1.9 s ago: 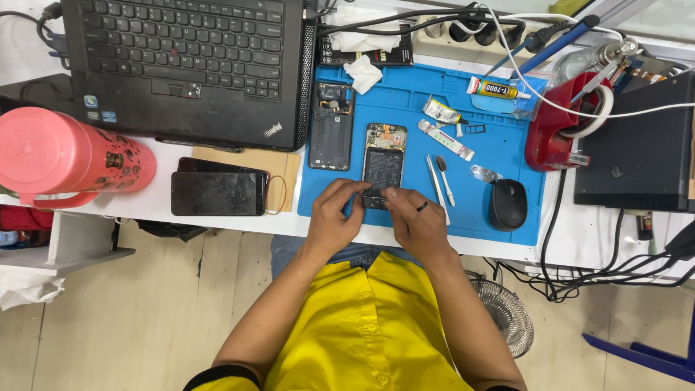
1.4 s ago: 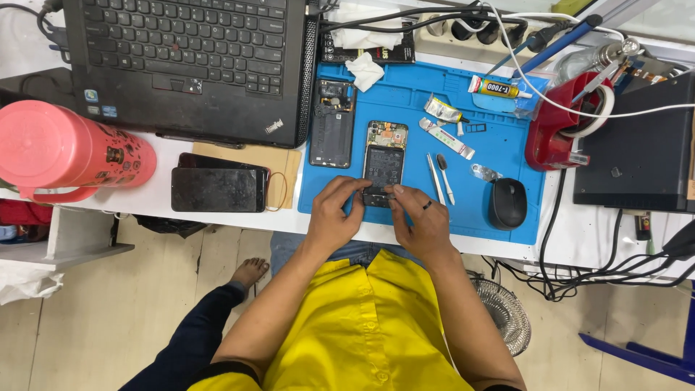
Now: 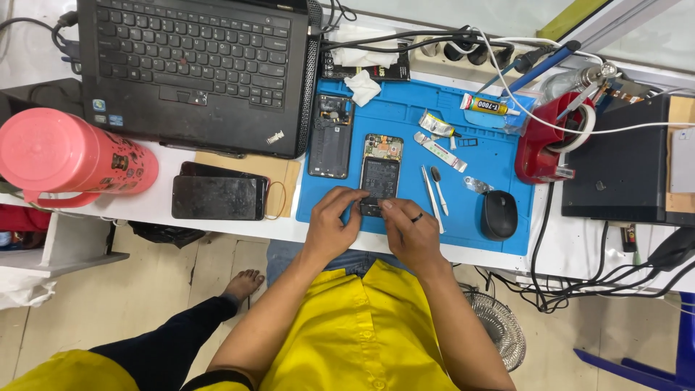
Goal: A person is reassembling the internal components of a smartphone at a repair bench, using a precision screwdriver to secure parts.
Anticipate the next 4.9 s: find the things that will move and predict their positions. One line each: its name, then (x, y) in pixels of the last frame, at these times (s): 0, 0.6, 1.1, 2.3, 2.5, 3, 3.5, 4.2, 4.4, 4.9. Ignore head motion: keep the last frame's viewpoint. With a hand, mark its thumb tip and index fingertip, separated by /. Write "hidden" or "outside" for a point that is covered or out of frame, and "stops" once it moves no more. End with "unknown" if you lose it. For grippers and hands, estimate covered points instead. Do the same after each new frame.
silver precision screwdriver with red cap: (383, 204) (430, 196) (422, 204) (438, 203) (441, 207) stops
left hand: (354, 203)/(370, 193) (377, 205)/(390, 195) (382, 213)/(389, 209) (381, 212)/(388, 210) (385, 217)/(388, 213) (387, 218)/(391, 213) (387, 215)/(391, 208) stops
right hand: (390, 210)/(378, 203) (426, 205)/(467, 178) (417, 212)/(455, 182) (431, 210)/(483, 185) (433, 212)/(482, 189) (435, 212)/(483, 187) (436, 211)/(482, 188) (434, 216)/(482, 198) (428, 213)/(485, 195) (426, 212)/(484, 196)

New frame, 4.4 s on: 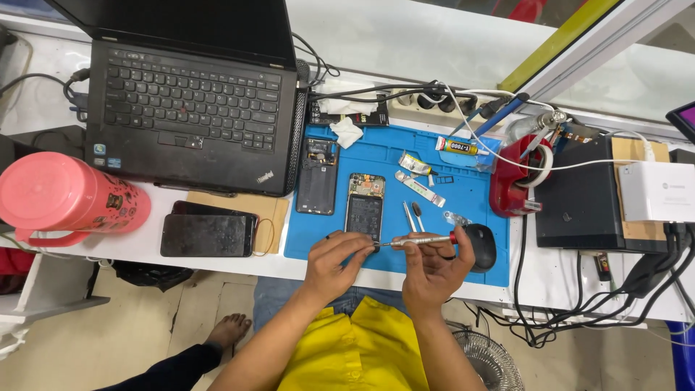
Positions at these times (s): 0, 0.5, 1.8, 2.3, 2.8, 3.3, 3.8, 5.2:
silver precision screwdriver with red cap: (420, 240) (421, 241) (401, 179) (403, 198) (407, 222) (403, 229) (400, 233) (392, 239)
left hand: (370, 244)/(376, 241) (369, 243)/(376, 240) (371, 188)/(374, 187) (376, 209)/(377, 208) (385, 242)/(381, 242) (374, 248)/(380, 251) (372, 248)/(379, 252) (359, 217)/(373, 210)
right hand: (410, 244)/(461, 226) (409, 244)/(460, 227) (398, 186)/(430, 164) (398, 202)/(431, 184) (403, 226)/(429, 204) (398, 234)/(420, 212) (394, 236)/(412, 215) (386, 242)/(400, 230)

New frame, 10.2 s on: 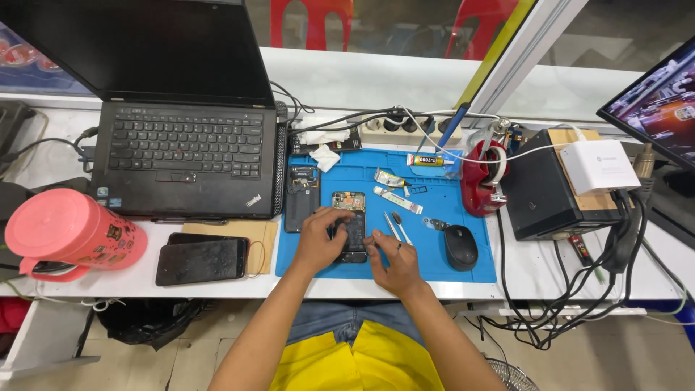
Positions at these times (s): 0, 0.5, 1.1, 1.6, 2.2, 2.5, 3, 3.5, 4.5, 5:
silver precision screwdriver with red cap: (370, 241) (369, 241) (371, 240) (367, 243) (390, 224) (390, 173) (370, 159) (369, 159) (374, 199) (373, 201)
right hand: (370, 247)/(370, 231) (369, 250)/(373, 233) (370, 251)/(374, 228) (373, 250)/(369, 232) (388, 229)/(407, 209) (389, 177)/(410, 159) (375, 163)/(389, 142) (372, 162)/(387, 142) (376, 199)/(396, 183) (376, 201)/(397, 186)

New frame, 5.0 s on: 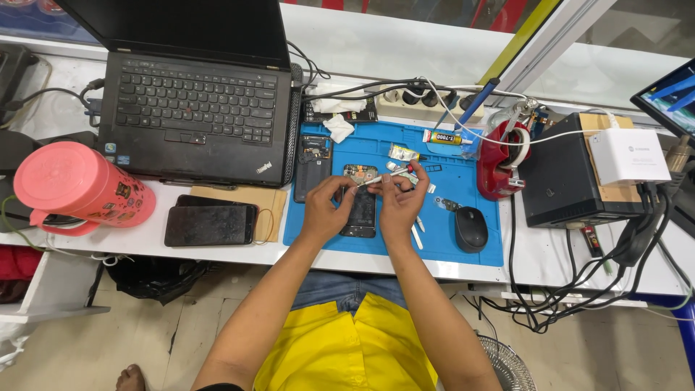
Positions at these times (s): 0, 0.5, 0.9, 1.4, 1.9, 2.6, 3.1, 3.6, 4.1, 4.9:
silver precision screwdriver with red cap: (387, 176) (387, 176) (399, 177) (395, 181) (396, 184) (395, 184) (385, 182) (388, 183) (381, 207) (369, 215)
left hand: (353, 186)/(357, 185) (346, 181)/(352, 186) (346, 182)/(354, 181) (355, 190)/(357, 189) (359, 194)/(354, 192) (357, 194)/(355, 195) (358, 193)/(356, 194) (357, 200)/(357, 195) (351, 207)/(361, 213) (343, 223)/(350, 225)
right hand: (390, 177)/(412, 162) (392, 177)/(415, 162) (401, 181)/(431, 167) (399, 186)/(428, 171) (399, 188)/(430, 174) (399, 188)/(428, 171) (386, 189)/(406, 167) (390, 189)/(415, 169) (382, 213)/(403, 191) (369, 222)/(380, 201)

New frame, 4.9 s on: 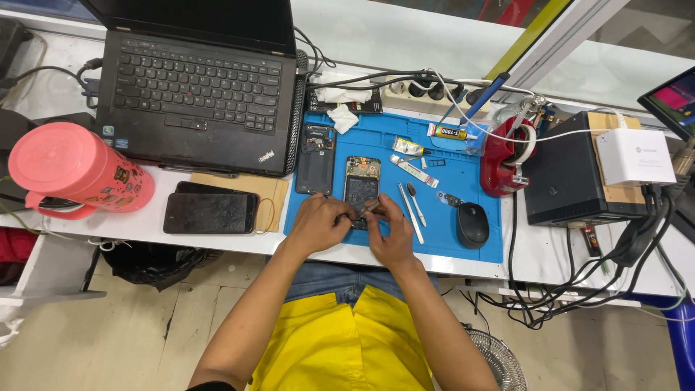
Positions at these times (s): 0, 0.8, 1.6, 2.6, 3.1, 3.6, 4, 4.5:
silver precision screwdriver with red cap: (371, 207) (356, 204) (356, 209) stops
left hand: (345, 215)/(353, 217) (339, 204)/(351, 192) stops
right hand: (371, 215)/(384, 194) (357, 214)/(359, 194) (355, 217)/(357, 203) stops

